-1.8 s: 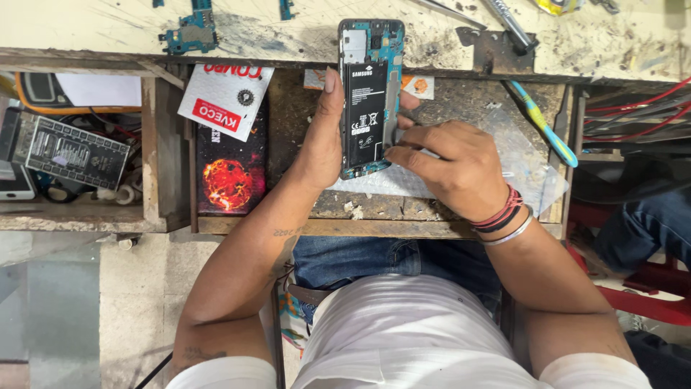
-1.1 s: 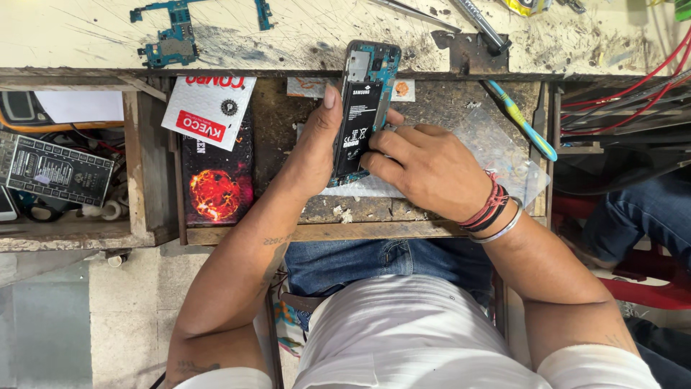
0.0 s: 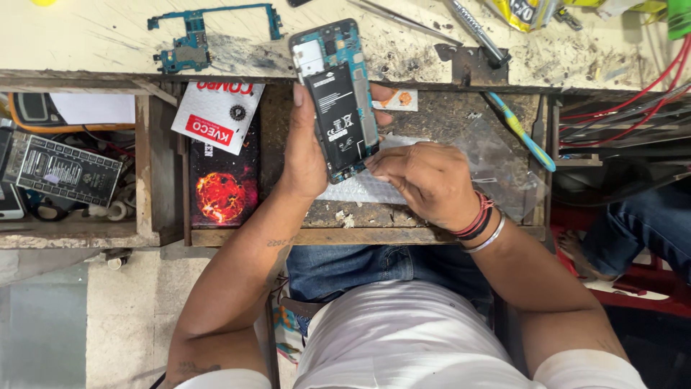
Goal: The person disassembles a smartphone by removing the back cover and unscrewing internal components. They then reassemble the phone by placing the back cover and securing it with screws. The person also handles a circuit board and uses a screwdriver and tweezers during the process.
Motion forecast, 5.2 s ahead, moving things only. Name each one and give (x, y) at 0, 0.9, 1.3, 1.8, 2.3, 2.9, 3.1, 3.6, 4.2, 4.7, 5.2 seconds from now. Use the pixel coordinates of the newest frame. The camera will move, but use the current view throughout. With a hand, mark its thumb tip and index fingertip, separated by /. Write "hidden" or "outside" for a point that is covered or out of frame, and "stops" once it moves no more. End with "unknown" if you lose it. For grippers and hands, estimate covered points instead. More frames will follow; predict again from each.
opened Samsung phone body with battery: (336, 102) (320, 95) (317, 93) (319, 91) (330, 96) (341, 96) stops
silver precision screwdriver: (473, 27) (495, 44) (445, 134) (400, 153) (396, 156) (392, 158) (394, 161) (396, 162) (395, 163) (400, 164) (405, 165)
blue phone motherboard with long metal shield: (361, 86) (345, 75) (341, 73) (343, 74) (350, 79) (355, 81) stops
left hand: (288, 90)/(366, 79) (270, 87)/(351, 64) (271, 87)/(352, 65) (280, 88)/(352, 71) (289, 94)/(357, 75) (307, 94)/(356, 68) (309, 91)/(358, 74) (303, 92)/(362, 83) (307, 90)/(364, 88) stops
right hand: (379, 174)/(381, 168) (507, 59)/(520, 54) (460, 136)/(462, 114) (414, 162)/(416, 137) (409, 164)/(410, 143) (396, 167)/(388, 149) (396, 165)/(392, 150) (401, 170)/(391, 151) (395, 173)/(392, 149) (404, 170)/(393, 157) (400, 170)/(397, 150)

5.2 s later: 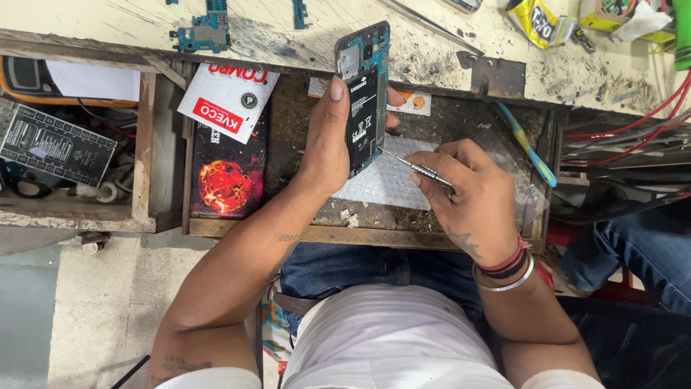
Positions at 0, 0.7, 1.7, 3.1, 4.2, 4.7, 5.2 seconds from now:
opened Samsung phone body with battery: (363, 99) (361, 98) (358, 91) (348, 90) (371, 101) (377, 104) (382, 106)
silver precision screwdriver: (423, 171) (438, 166) hidden (485, 67) (456, 114) (463, 100) (445, 85)
blue phone motherboard with long metal shield: (381, 86) (379, 85) (371, 77) (370, 74) (394, 89) (399, 92) (402, 94)
left hand: (331, 85)/(388, 90) (329, 83)/(387, 90) (325, 76)/(378, 76) (304, 71)/(379, 68) (385, 106)/(401, 92) (391, 112)/(408, 100) (398, 116)/(406, 92)
right hand: (413, 176)/(413, 155) (427, 170)/(430, 149) outside (485, 90)/(489, 52) (458, 125)/(471, 105) (457, 107)/(471, 86) (448, 97)/(460, 74)

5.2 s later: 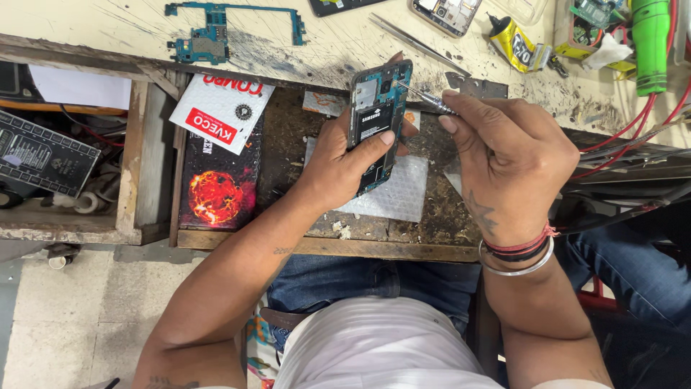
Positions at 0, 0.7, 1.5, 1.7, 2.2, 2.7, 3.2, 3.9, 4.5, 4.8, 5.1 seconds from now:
silver precision screwdriver: (441, 106) (437, 109) (445, 112) (441, 108) (439, 111) (454, 124) (456, 123) (465, 118) (430, 99) (419, 97) (420, 96)
right hand: (444, 117)/(456, 97) (444, 125)/(454, 106) (446, 124)/(451, 99) (447, 118)/(453, 100) (446, 125)/(445, 102) (443, 129)/(445, 103) (440, 125)/(443, 100) (448, 118)/(457, 98) (409, 98)/(420, 84) stops

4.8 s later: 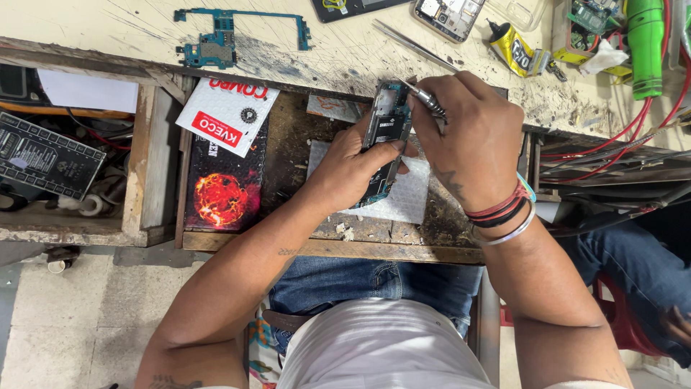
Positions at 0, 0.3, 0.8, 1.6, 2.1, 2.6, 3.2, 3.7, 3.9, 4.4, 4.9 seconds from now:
opened Samsung phone body with battery: (385, 137) (385, 137) (384, 131) (382, 131) (390, 139) (390, 149) (398, 150) stops
silver precision screwdriver: (428, 100) (428, 100) (498, 1) (475, 130) (455, 171) stops
blue phone motherboard with long metal shield: (403, 128) (403, 127) (404, 122) (405, 123) (413, 133) (415, 141) (419, 145) (421, 147) stops
left hand: (399, 146)/(407, 115) (398, 145)/(407, 114) (395, 137)/(403, 122) (390, 131)/(411, 122) (395, 143)/(418, 132) (399, 153)/(416, 139) (407, 159)/(418, 124) (411, 161)/(420, 116) (410, 164)/(418, 116) (407, 160)/(420, 141) (408, 153)/(425, 136)
right hand: (415, 99)/(425, 88) (415, 100)/(427, 86) (480, 12)/outside (476, 150)/(483, 114) (453, 163)/(461, 147) (435, 118)/(446, 96) (440, 124)/(447, 108) (442, 125)/(451, 115) (445, 125)/(452, 116) (448, 126)/(451, 120) (453, 118)/(454, 118)

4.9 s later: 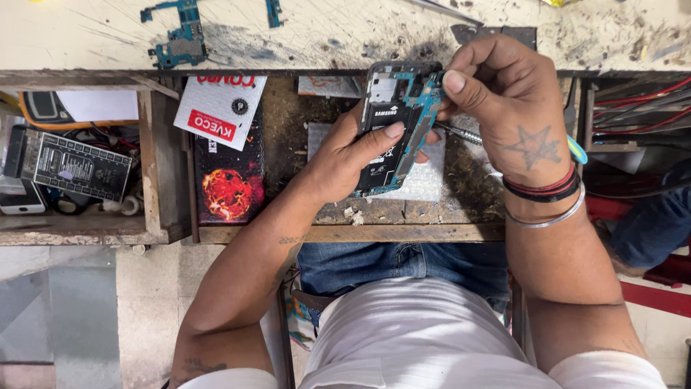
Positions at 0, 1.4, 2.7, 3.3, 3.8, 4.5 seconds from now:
opened Samsung phone body with battery: (393, 126) (335, 95) (325, 92) (310, 99) (290, 97) (307, 96)
blue phone motherboard with long metal shield: (420, 119) (361, 77) (351, 74) (333, 82) (310, 78) (325, 73)
left hand: (398, 125)/(423, 100) (336, 93)/(368, 76) (329, 91)/(354, 76) (311, 99)/(332, 66) (285, 102)/(302, 56) (298, 108)/(342, 76)
right hand: (449, 76)/(453, 76) (384, 172)/(376, 159) (381, 186)/(364, 157) (374, 184)/(367, 162) (377, 192)/(358, 165) (398, 141)/(401, 127)

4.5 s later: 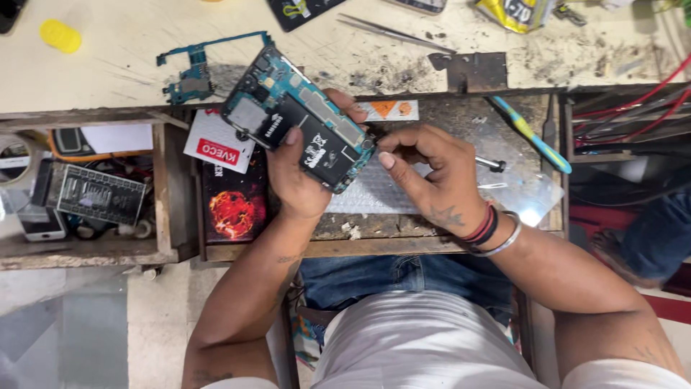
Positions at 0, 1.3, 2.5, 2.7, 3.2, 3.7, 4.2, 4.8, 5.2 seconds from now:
opened Samsung phone body with battery: (299, 121) (309, 128) (319, 131) (317, 129) (314, 125) (310, 123) (322, 114) outside outside
blue phone motherboard with long metal shield: (314, 100) (326, 112) (343, 120) (342, 118) (340, 114) (364, 93) (494, 28) outside outside
left hand: (290, 132)/(330, 103) (318, 147)/(342, 105) (329, 149)/(354, 115) (325, 151)/(351, 115) (320, 148)/(340, 106) (319, 134)/(318, 96) (316, 112)/(332, 75) outside outside
right hand: (384, 158)/(386, 145) (384, 162)/(381, 144) (384, 158)/(386, 155) (383, 159)/(387, 150) (389, 153)/(389, 149) (404, 150)/(402, 147) (482, 106)/(488, 95) (546, 64)/(554, 60) (552, 62)/(557, 56)

